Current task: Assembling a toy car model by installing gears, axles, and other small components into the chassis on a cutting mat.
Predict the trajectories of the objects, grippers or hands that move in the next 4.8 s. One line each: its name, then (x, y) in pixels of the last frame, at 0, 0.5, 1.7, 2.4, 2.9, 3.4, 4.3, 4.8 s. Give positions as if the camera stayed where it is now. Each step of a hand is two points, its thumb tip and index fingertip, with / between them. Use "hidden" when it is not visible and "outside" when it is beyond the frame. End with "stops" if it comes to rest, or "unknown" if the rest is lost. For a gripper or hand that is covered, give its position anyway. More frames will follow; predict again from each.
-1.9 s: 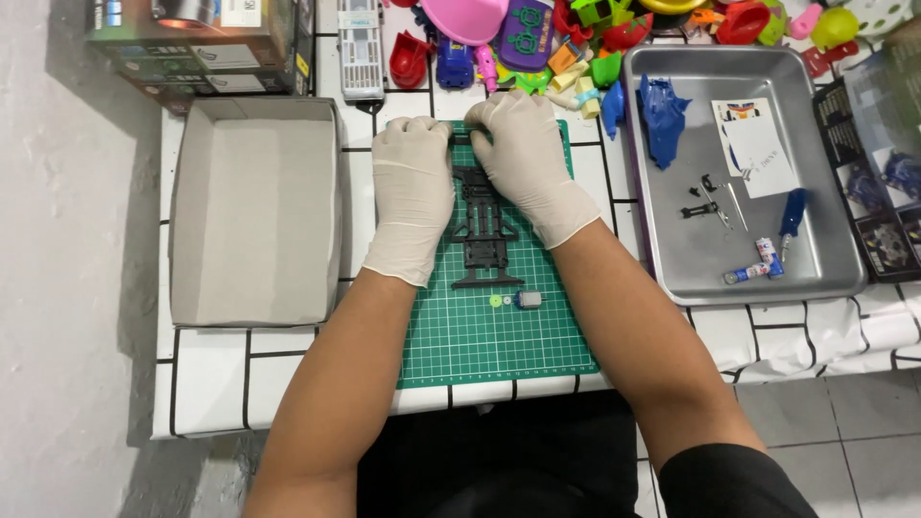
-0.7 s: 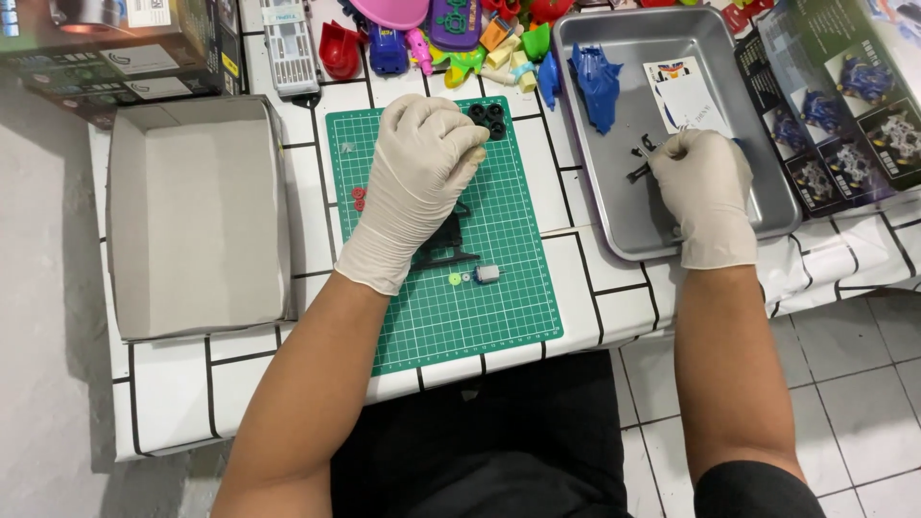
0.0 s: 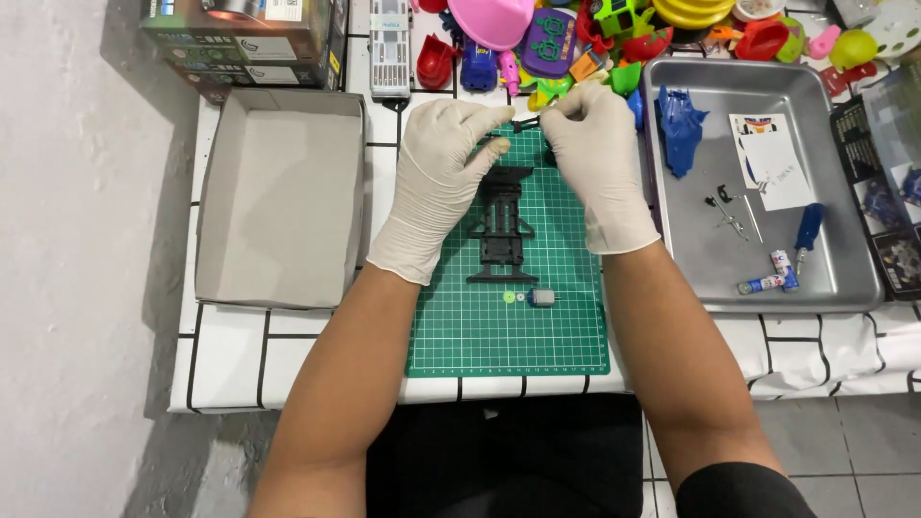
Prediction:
black plastic bar clip: (527, 124) (492, 126) hidden hidden (486, 153) stops
left hand: (511, 136)/(511, 110) (473, 137)/(482, 120) (398, 106)/(389, 67) (404, 104)/(382, 67) (408, 102)/(388, 63) (473, 110)/(454, 134) (556, 159)/(557, 146) (552, 159)/(554, 158)
right hand: (550, 117)/(551, 124) (509, 132)/(505, 116) (465, 142)/(463, 135) (438, 85)/(435, 91) unknown

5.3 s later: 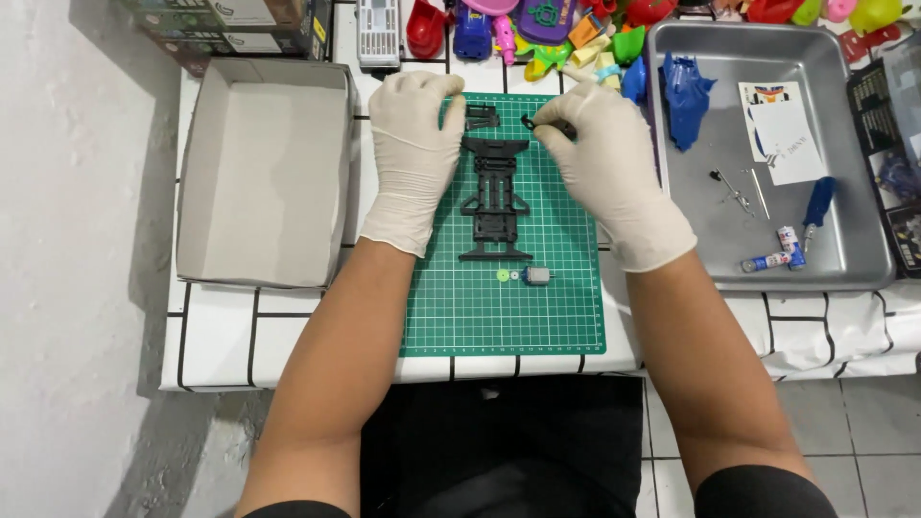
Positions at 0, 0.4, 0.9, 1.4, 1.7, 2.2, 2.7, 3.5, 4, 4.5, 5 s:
small curved black plastic piece: (528, 124) (510, 114) (500, 117) (509, 116) stops
small black plastic switch: (715, 176) (715, 176) (715, 176) (715, 176) (714, 176) (711, 177) (684, 155) hidden hidden (507, 126) (512, 123)
left hand: (459, 96)/(464, 88) (468, 114)/(475, 109) (456, 103)/(475, 105) (472, 104)/(479, 93) (536, 115)/(537, 111) (682, 197)/(680, 197) (671, 176)/(678, 153) (469, 111)/(473, 101) (504, 127)/(512, 134) (493, 116)/(506, 113) (494, 118)/(516, 123)
right hand: (543, 128)/(540, 124) (518, 117)/(519, 110) (503, 125)/(500, 108) (519, 111)/(519, 97) (694, 124)/(683, 115) (718, 178)/(718, 170) (698, 154)/(691, 153) (533, 125)/(525, 104) (558, 113)/(547, 101) (558, 115)/(546, 105) (568, 133)/(536, 108)

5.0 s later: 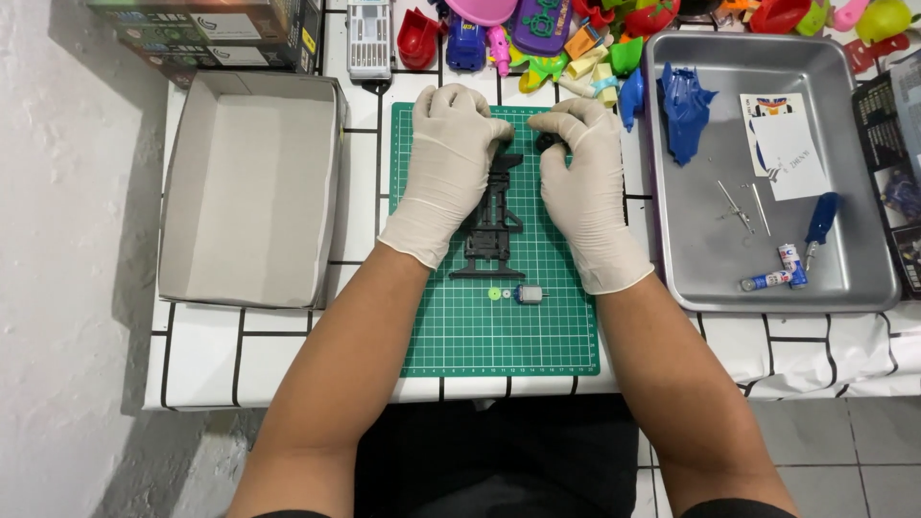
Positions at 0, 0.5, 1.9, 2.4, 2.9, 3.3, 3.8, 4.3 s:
thin metal axle: (761, 210) (761, 210) hidden hidden hidden hidden (776, 216) (735, 240)
left hand: (488, 132)/(510, 137) (505, 121)/(514, 121) (732, 181)/(735, 184) (720, 172)/(730, 169) (722, 166)/(726, 176) (740, 185)/(735, 186) (697, 178)/(707, 194) (687, 204)/(694, 200)
right hand: (563, 150)/(530, 124) (564, 140)/(541, 119) (781, 216)/(784, 230) (773, 213)/(777, 228) (776, 215)/(787, 230) (791, 218)/(800, 232) (777, 218)/(779, 211) (732, 229)/(735, 220)

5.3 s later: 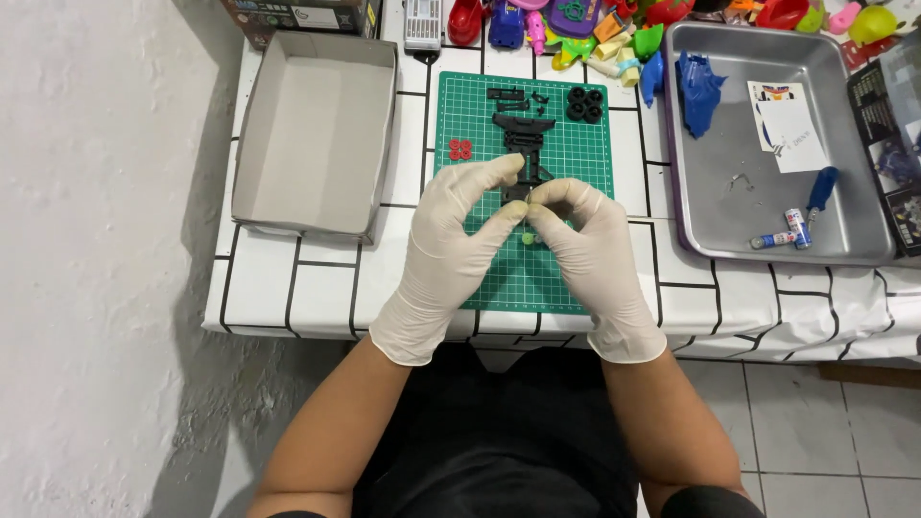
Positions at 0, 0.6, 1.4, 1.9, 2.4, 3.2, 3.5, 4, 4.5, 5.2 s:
thin metal axle: (527, 206) (508, 214) (486, 225) (453, 177) (453, 189) (459, 197) (463, 203) (460, 197) stops
thin metal axle: (524, 209) hidden hidden (451, 176) (451, 189) (455, 199) (462, 205) (458, 198) stops
left hand: (528, 206)/(524, 169) (509, 227)/(513, 214) (493, 212)/(482, 174) (447, 221)/(437, 175) (451, 232)/(440, 177) (453, 232)/(446, 180) (454, 231)/(446, 181) (456, 231)/(449, 181) (618, 203)/(626, 183) (717, 177)/(727, 178)
right hand: (519, 209)/(525, 206) (499, 241)/(505, 238) (486, 233)/(490, 233) (471, 190)/(474, 206) (465, 201)/(478, 209) (501, 202)/(478, 202) (490, 210)/(469, 205) (494, 201)/(476, 195) (699, 181)/(703, 169) (772, 184)/(767, 172)

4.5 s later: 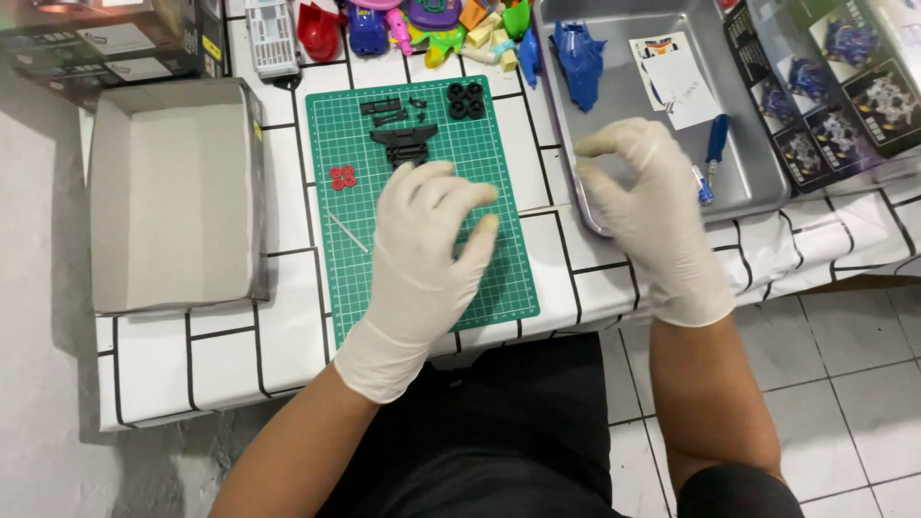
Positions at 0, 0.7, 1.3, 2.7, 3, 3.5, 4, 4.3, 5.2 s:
long bent metal contact: hidden hidden hidden (650, 151) (621, 109) (423, 231) (429, 255) (429, 257) (421, 261)
small metal contact: hidden hidden hidden (665, 165) (657, 146) (453, 239) (442, 260) stops
left hand: (492, 216)/(493, 195) (617, 147)/(625, 147) (615, 146)/(623, 151) (630, 154)/(633, 158) (589, 128)/(593, 125) (414, 249)/(414, 252) (419, 267)/(415, 265) (417, 266)/(416, 257) (411, 110)/(399, 88)
right hand: (578, 169)/(578, 158) (664, 148)/(657, 137) (662, 150)/(656, 146) (678, 163)/(672, 156) (670, 148)/(664, 146) (463, 239)/(458, 241) (447, 263)/(446, 263) (457, 257)/(444, 258) (588, 170)/(600, 191)

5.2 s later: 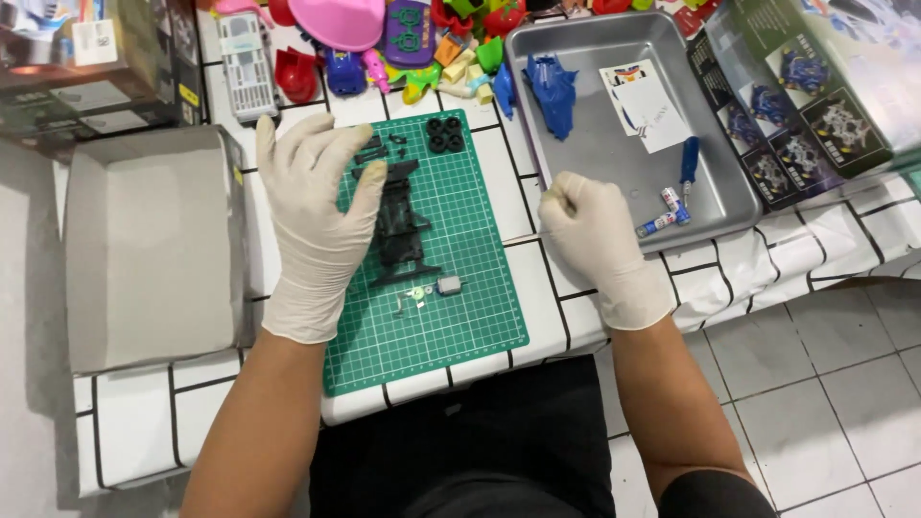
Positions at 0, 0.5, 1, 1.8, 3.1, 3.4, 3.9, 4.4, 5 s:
left hand: (379, 159)/(367, 137) (391, 156)/(383, 146) (374, 154)/(373, 146) (360, 163)/(366, 154) (356, 165)/(364, 158) (356, 163)/(363, 158) (352, 164)/(359, 157) (347, 165)/(358, 162) (341, 163)/(353, 161)
right hand: (559, 202)/(572, 222) (642, 150)/(641, 141) (627, 159)/(628, 153) (642, 187)/(643, 182) (614, 151)/(610, 146) (617, 159)/(615, 156) (608, 154)/(614, 154) (596, 126)/(591, 135) (603, 133)/(592, 144)

